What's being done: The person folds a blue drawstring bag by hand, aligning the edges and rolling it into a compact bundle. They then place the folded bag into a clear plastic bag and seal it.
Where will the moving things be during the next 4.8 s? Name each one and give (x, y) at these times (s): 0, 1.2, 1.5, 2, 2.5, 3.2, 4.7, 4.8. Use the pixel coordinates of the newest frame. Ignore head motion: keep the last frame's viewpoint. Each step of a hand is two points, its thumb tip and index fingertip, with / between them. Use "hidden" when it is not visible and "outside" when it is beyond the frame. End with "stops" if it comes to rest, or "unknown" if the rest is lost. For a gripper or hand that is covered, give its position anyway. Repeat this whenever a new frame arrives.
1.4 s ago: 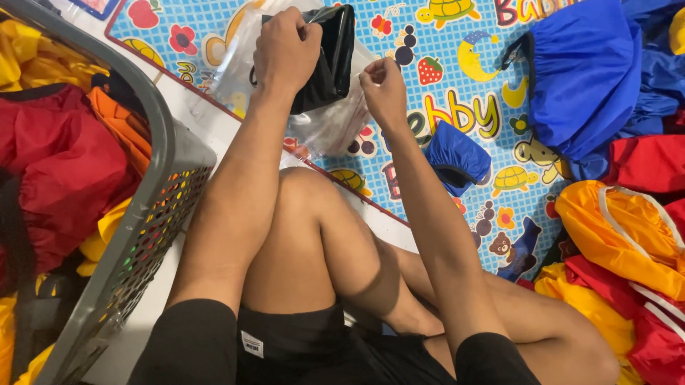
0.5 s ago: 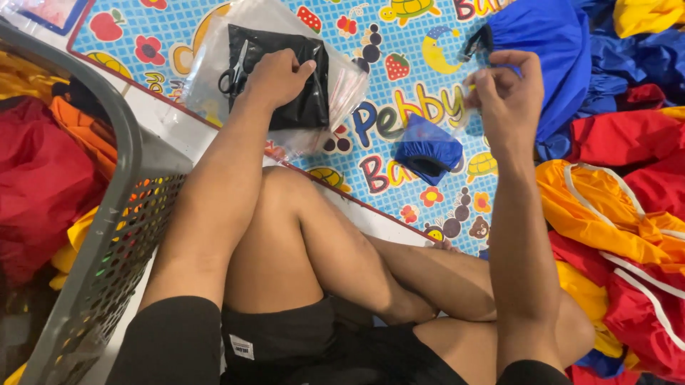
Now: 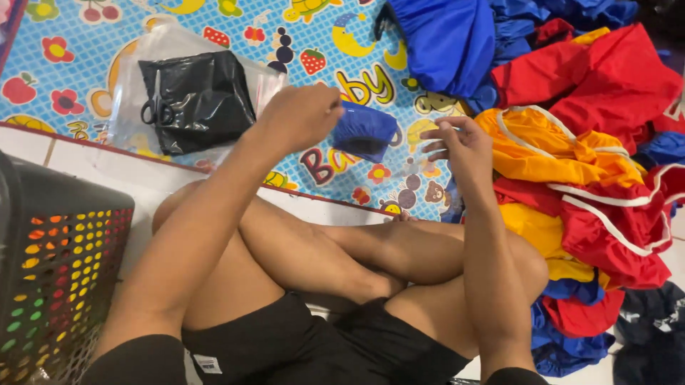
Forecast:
small folded blue drawstring bag: (364, 132) (364, 132) (364, 132) (364, 132) (364, 132) (364, 132) (367, 151) (366, 152)
clear plastic bag: (385, 144) (383, 162) (380, 159) (385, 145) (396, 141) (361, 139) (337, 116) (340, 117)
left hand: (333, 111)/(330, 110) (385, 129)/(386, 125) (390, 142)/(389, 123) (395, 150)/(385, 158) (384, 148)/(376, 163) (333, 106)/(326, 122) (313, 98)/(305, 100) (319, 93)/(308, 100)
right hand: (445, 123)/(441, 121) (408, 157)/(407, 154) (413, 152)/(411, 152) (407, 163)/(404, 158) (427, 158)/(426, 157) (406, 156)/(403, 152) (369, 184)/(365, 168) (371, 173)/(366, 164)

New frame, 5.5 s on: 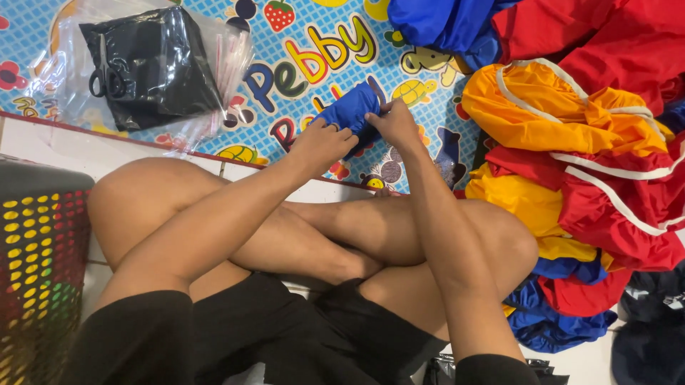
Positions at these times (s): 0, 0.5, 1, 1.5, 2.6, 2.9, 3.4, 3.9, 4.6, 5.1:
small folded blue drawstring bag: (351, 114) (354, 112) (357, 115) (349, 108) (360, 105) (343, 122) (354, 107) (345, 113) (380, 51) (354, 66)
clear plastic bag: (326, 75) (326, 75) (326, 75) (329, 73) (340, 73) (339, 82) (341, 73) (339, 71) (374, 25) (352, 55)
left hand: (328, 153)/(348, 140) (336, 143)/(351, 133) (343, 117)/(339, 128) (307, 74)/(306, 83) (320, 98)/(317, 95) (332, 110)/(329, 109) (320, 102)/(324, 91) (334, 95)/(333, 88) (294, 41)/(300, 44) (291, 58)/(347, 78)
right hand: (370, 116)/(384, 111) (366, 116)/(366, 110) (347, 158)/(353, 136) (361, 127)/(361, 120) (372, 131)/(374, 121) (356, 145)/(359, 136) (359, 131)/(365, 123) (337, 139)/(340, 124) (367, 93)/(373, 76) (349, 104)/(353, 86)

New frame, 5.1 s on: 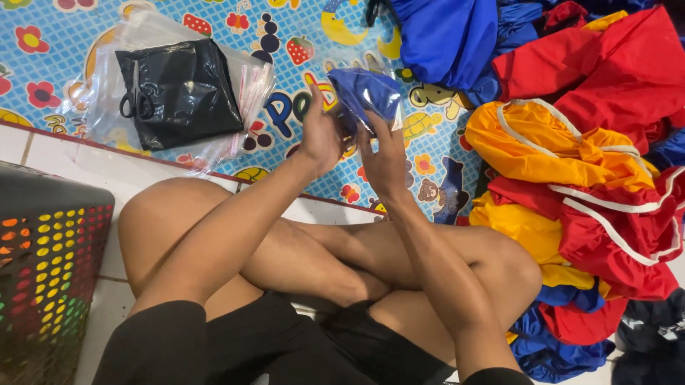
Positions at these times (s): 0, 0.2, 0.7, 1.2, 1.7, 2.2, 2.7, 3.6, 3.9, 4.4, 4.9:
small folded blue drawstring bag: (365, 96) (356, 103) (358, 98) (353, 100) (354, 106) (353, 106) (357, 93) (372, 99) (369, 113) (388, 133) (382, 139)
clear plastic bag: (363, 86) (348, 89) (357, 89) (353, 90) (353, 94) (353, 93) (356, 79) (381, 77) (371, 121) (388, 123) (414, 100)
left hand: (307, 87)/(358, 106) (286, 76)/(338, 96) (304, 62)/(352, 81) (320, 77)/(336, 82) (331, 88)/(347, 90) (332, 91)/(348, 92) (337, 104)/(347, 98) (347, 108)/(356, 110) (342, 97)/(369, 99) (328, 111)/(336, 124) (364, 124)/(371, 121)
right hand: (359, 130)/(364, 114) (355, 136)/(359, 119) (354, 138)/(352, 108) (376, 148)/(358, 107) (368, 141)/(365, 105) (370, 148)/(369, 113) (359, 154)/(351, 129) (433, 116)/(422, 119) (398, 159)/(403, 99) (418, 121)/(421, 115) (485, 95)/(475, 94)

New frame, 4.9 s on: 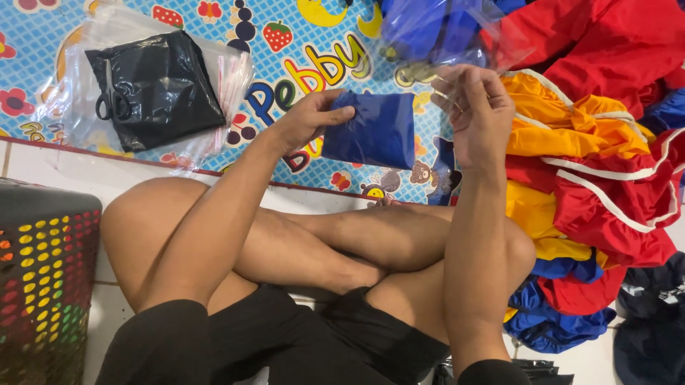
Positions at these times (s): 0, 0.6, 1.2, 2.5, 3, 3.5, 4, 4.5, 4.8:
small folded blue drawstring bag: (370, 129) (350, 146) (368, 117) (348, 63) (369, 71) (279, 8) (377, 102) (355, 108) (353, 104)
clear plastic bag: (401, 86) (384, 116) (384, 112) (357, 95) (373, 104) (305, 42) (362, 156) (377, 73) (370, 64)
left hand: (351, 114)/(359, 110) (349, 125)/(350, 123) (276, 40)/(349, 82) (334, 76)/(329, 64) (367, 111)/(361, 89) (296, 60)/(292, 38) (334, 87)/(375, 100) (341, 76)/(348, 86) (336, 78)/(340, 84)
right hand: (476, 76)/(465, 76) (440, 97)/(436, 97) (427, 110)/(416, 109) (323, 183)/(337, 120) (325, 179)/(345, 136) (385, 155)/(377, 163) (428, 137)/(403, 96) (379, 110)/(380, 111) (412, 94)/(395, 85)

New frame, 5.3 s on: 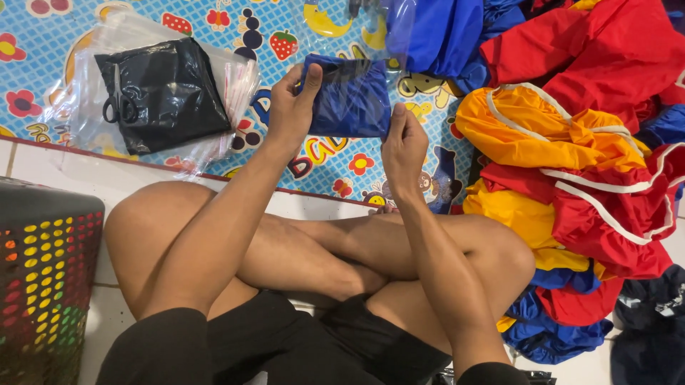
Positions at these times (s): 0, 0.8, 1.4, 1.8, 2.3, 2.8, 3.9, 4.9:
small folded blue drawstring bag: (347, 97) (344, 85) (328, 70) (365, 135) (363, 165) (368, 179) (440, 129) (391, 139)
clear plastic bag: (353, 64) (348, 55) (330, 46) (397, 88) (401, 133) (398, 154) (487, 124) (476, 101)
left hand: (317, 69)/(328, 80) (313, 61)/(327, 67) (282, 46)/(293, 73) (354, 102)/(352, 110) (371, 143)/(367, 128) (375, 169)/(374, 159) (386, 143)/(409, 123) (354, 116)/(398, 114)
right hand: (398, 109)/(389, 136) (401, 113)/(396, 121) (412, 109)/(401, 132) (454, 90)/(440, 80) (481, 86)/(503, 55) (428, 124)/(437, 130) (578, 113)/(589, 112) outside

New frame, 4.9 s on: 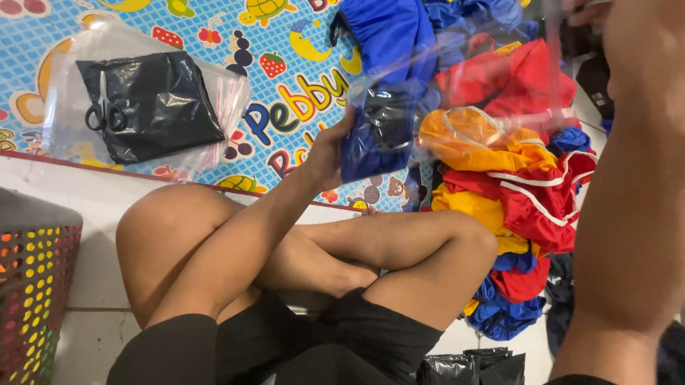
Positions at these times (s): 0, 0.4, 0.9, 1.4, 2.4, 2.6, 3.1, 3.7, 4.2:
small folded blue drawstring bag: (379, 130) (346, 94) (332, 93) (346, 116) (331, 201) (326, 193) (346, 122) (344, 129) (325, 121)
clear plastic bag: (449, 96) (389, 49) (365, 47) (371, 60) (365, 234) (357, 226) (346, 162) (342, 156) (331, 151)
left hand: (347, 110)/(384, 110) (308, 77)/(339, 82) (298, 72)/(324, 82) (295, 77)/(340, 82) (372, 167)/(356, 141) (348, 119)/(337, 128) (296, 67)/(338, 93) (333, 132)/(322, 116) (313, 104)/(304, 113)
right hand: (557, 1)/(537, 21) (412, 98)/(414, 125) (399, 81)/(397, 104) (394, 98)/(388, 123) (379, 165)/(367, 180) (362, 169)/(363, 181) (382, 133)/(373, 133) (395, 113)/(381, 114) (369, 136)/(389, 98)

